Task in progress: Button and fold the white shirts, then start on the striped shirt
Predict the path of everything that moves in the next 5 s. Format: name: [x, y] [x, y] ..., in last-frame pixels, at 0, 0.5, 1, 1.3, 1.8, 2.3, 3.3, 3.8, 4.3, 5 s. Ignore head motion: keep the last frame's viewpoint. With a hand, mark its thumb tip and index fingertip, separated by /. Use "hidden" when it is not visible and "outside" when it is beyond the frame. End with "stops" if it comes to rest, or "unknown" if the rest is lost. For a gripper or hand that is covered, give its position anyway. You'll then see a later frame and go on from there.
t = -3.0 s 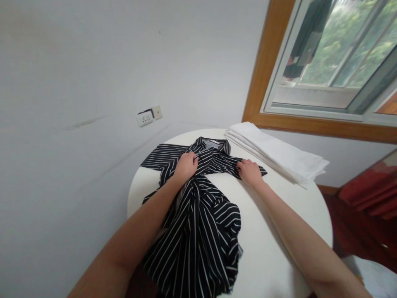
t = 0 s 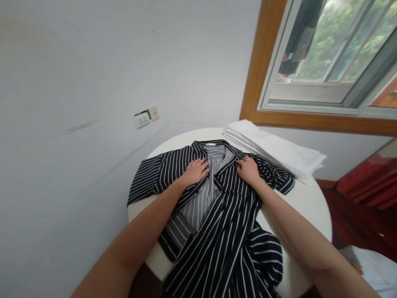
black and white striped shirt: [223, 211] [230, 217] [229, 217] [230, 218] [234, 223] [237, 232] [228, 221] [237, 230] [230, 223] [230, 224]
left hand: [208, 170]/[209, 163] [210, 185]/[211, 173] [203, 163]/[205, 161] [215, 169]/[219, 164] [222, 180]/[223, 171] [228, 189]/[230, 180] [212, 165]/[214, 164] [224, 184]/[221, 175] [213, 168]/[217, 167] [212, 164]/[215, 165]
right hand: [239, 165]/[237, 162] [234, 166]/[231, 164] [211, 174]/[206, 172] [228, 165]/[228, 163] [232, 179]/[234, 169] [235, 178]/[237, 174] [222, 174]/[222, 164] [232, 189]/[229, 176] [230, 168]/[226, 166] [224, 166]/[223, 164]

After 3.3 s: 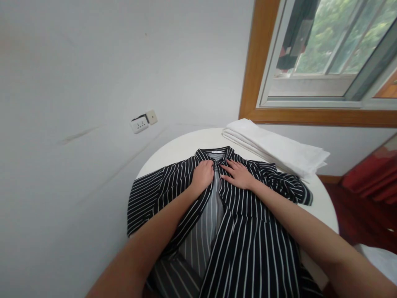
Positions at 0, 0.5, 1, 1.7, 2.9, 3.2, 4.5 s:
black and white striped shirt: [230, 225] [239, 234] [232, 227] [232, 228] [230, 224] stops
left hand: [211, 168]/[214, 166] [224, 187]/[221, 178] [212, 171]/[216, 169] [211, 166]/[214, 167] stops
right hand: [222, 177]/[221, 166] [232, 192]/[229, 178] [230, 170]/[226, 168] [224, 168]/[223, 166] [222, 162]/[221, 163] [220, 168]/[220, 166] [216, 166]/[217, 166]

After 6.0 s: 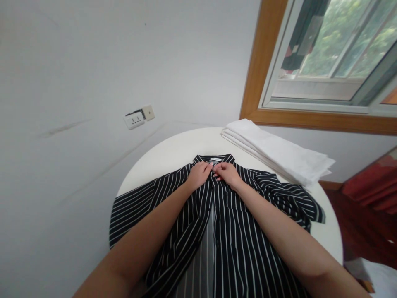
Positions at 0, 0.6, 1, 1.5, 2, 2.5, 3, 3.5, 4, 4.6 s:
black and white striped shirt: [223, 233] [223, 232] [223, 233] [223, 233] [222, 233] [223, 233] [224, 231] [221, 222] stops
left hand: [212, 165]/[211, 173] [209, 168]/[209, 174] [208, 167]/[209, 172] [209, 168]/[208, 174] [211, 173]/[210, 175] [205, 163]/[206, 161] [202, 162]/[204, 157] [203, 153]/[205, 148] [205, 168]/[204, 162] [206, 160]/[205, 156]
right hand: [213, 170]/[214, 170] [213, 172]/[212, 172] [211, 172]/[213, 172] [213, 173]/[214, 171] [213, 168]/[215, 173] [217, 165]/[214, 170] [220, 171]/[223, 164] [218, 162]/[222, 155] [218, 160]/[220, 153] [223, 168]/[224, 161]

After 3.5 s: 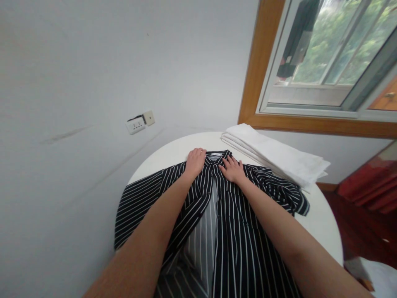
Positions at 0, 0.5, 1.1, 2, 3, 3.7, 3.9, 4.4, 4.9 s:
black and white striped shirt: [225, 225] [222, 227] [222, 225] [219, 216] stops
left hand: [205, 157]/[207, 152] [207, 172]/[207, 166] [208, 164]/[207, 160] [212, 169]/[210, 169] [210, 165]/[209, 170] stops
right hand: [220, 165]/[223, 159] [220, 163]/[222, 157] [225, 171]/[226, 165] [218, 165]/[216, 168] [216, 166]/[215, 164] [214, 168]/[213, 167] stops

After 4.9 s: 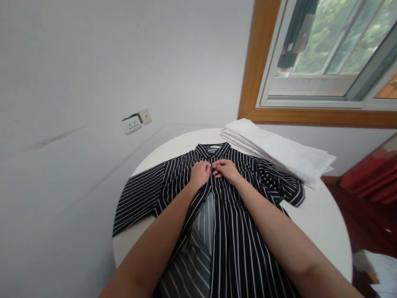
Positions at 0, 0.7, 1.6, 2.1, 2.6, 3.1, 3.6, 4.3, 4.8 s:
left hand: [209, 165]/[210, 170] [209, 164]/[210, 169] [208, 164]/[209, 169] [208, 164]/[209, 169] [209, 164]/[210, 169] [207, 164]/[209, 169] [209, 164]/[210, 170] [203, 164]/[205, 159] [209, 168]/[207, 161]
right hand: [213, 167]/[212, 165] [212, 167]/[213, 168] [214, 168]/[213, 165] [213, 167]/[212, 166] [212, 167]/[211, 169] [211, 163]/[212, 168] [213, 162]/[213, 164] [223, 158]/[220, 159] [220, 164]/[228, 157]

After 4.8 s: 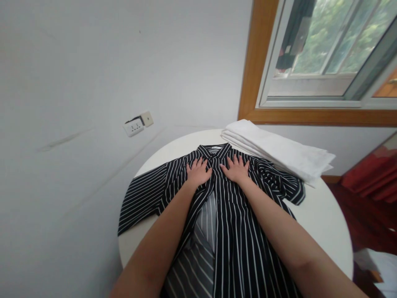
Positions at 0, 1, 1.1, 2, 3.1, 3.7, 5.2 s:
black and white striped shirt: [223, 218] [224, 213] [224, 215] [223, 214] [222, 208] [221, 207] [221, 212]
left hand: [211, 168]/[208, 161] [205, 161]/[205, 156] [206, 162]/[208, 160] [215, 177]/[211, 175] [214, 170]/[215, 176] stops
right hand: [221, 164]/[228, 157] [227, 158]/[226, 155] [225, 157]/[224, 157] [223, 176]/[221, 178] [219, 171]/[220, 171] [218, 172]/[219, 172] [216, 174]/[218, 173]

